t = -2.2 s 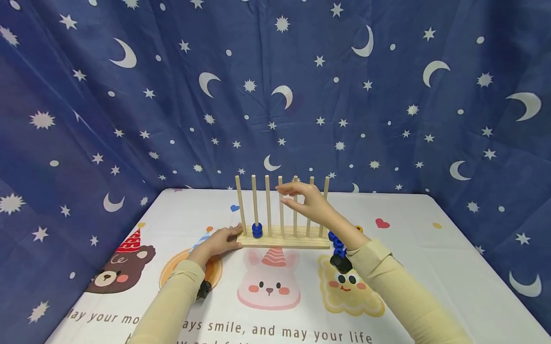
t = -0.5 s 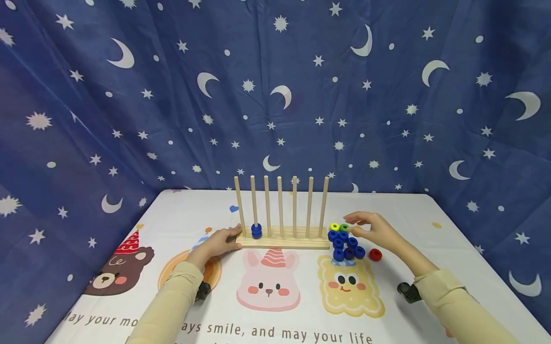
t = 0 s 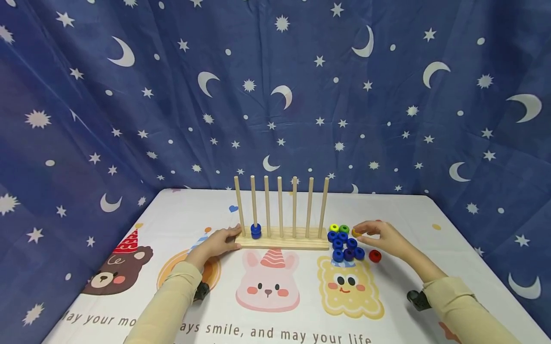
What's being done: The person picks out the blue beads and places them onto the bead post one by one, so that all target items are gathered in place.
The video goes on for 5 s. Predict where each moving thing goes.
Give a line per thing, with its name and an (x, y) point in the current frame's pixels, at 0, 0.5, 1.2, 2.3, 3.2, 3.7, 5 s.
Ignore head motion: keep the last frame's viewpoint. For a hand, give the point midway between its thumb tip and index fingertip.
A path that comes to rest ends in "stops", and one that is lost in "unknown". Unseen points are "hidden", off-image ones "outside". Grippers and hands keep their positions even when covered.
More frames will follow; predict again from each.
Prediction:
blue ring bead: (359, 253) (359, 253) (359, 253) (360, 252) (361, 248) (358, 245) (338, 242)
right hand: (355, 234) (358, 245) (357, 254) (357, 254) (358, 251) (355, 247) (337, 243)

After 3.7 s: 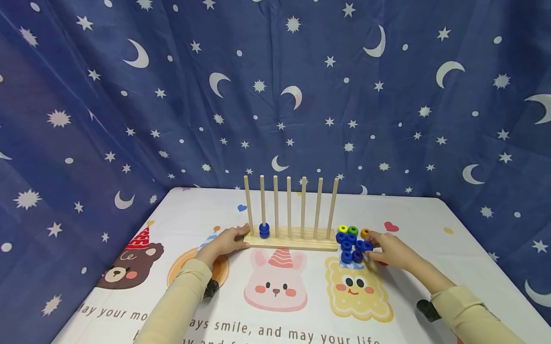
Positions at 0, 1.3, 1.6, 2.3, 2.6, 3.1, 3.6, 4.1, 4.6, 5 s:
blue ring bead: (368, 247) (348, 243) (338, 244) (322, 240) (315, 234) (301, 221) (288, 204) (279, 193) (271, 183) (266, 177)
right hand: (364, 249) (346, 244) (336, 244) (319, 240) (312, 234) (300, 222) (287, 205) (277, 195) (269, 183) (264, 177)

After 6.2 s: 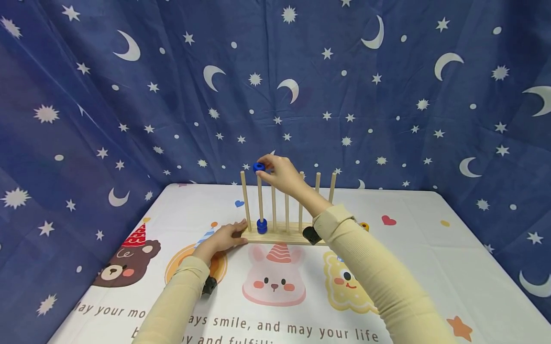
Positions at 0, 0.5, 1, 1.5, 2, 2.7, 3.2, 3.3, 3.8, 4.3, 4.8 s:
blue ring bead: (259, 167) (259, 170) (262, 219) stops
right hand: (256, 168) (256, 170) (255, 172) (257, 171) (260, 167) (275, 177) (301, 186) (306, 187) (328, 200) (345, 212) (353, 223)

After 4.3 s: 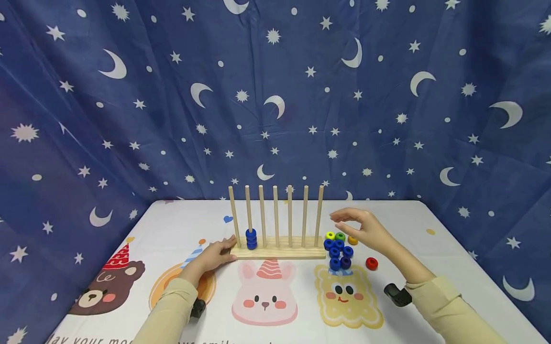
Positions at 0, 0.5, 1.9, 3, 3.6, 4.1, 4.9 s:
right hand: (332, 222) (341, 233) (348, 248) (346, 253) (346, 252) (349, 248) (343, 244)

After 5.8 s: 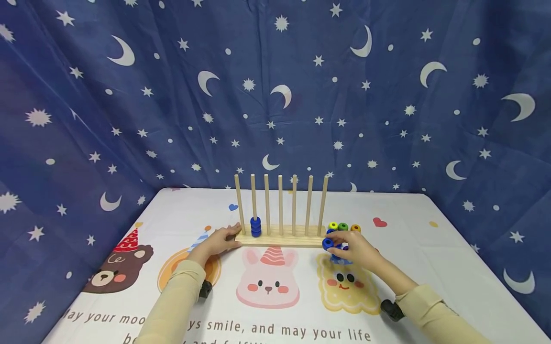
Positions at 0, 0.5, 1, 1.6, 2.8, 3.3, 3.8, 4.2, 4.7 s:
blue ring bead: (328, 244) (314, 238) (304, 228) (291, 217) (270, 188) (265, 175) (259, 167) (255, 167) (254, 171)
right hand: (326, 244) (312, 237) (302, 228) (290, 217) (269, 188) (264, 175) (258, 168) (253, 168) (252, 172)

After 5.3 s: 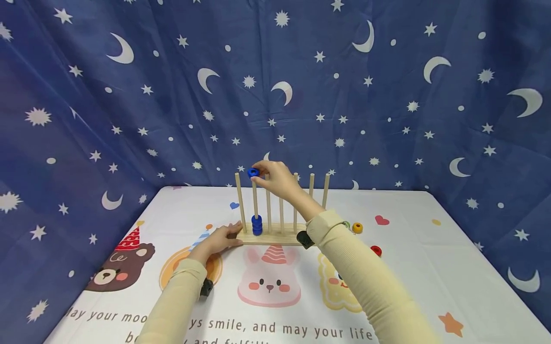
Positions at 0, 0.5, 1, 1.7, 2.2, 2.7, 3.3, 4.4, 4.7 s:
blue ring bead: (253, 173) (256, 214) stops
right hand: (250, 174) (251, 176) (250, 178) (251, 177) (251, 175) (249, 175) (255, 175) (306, 208) (316, 222)

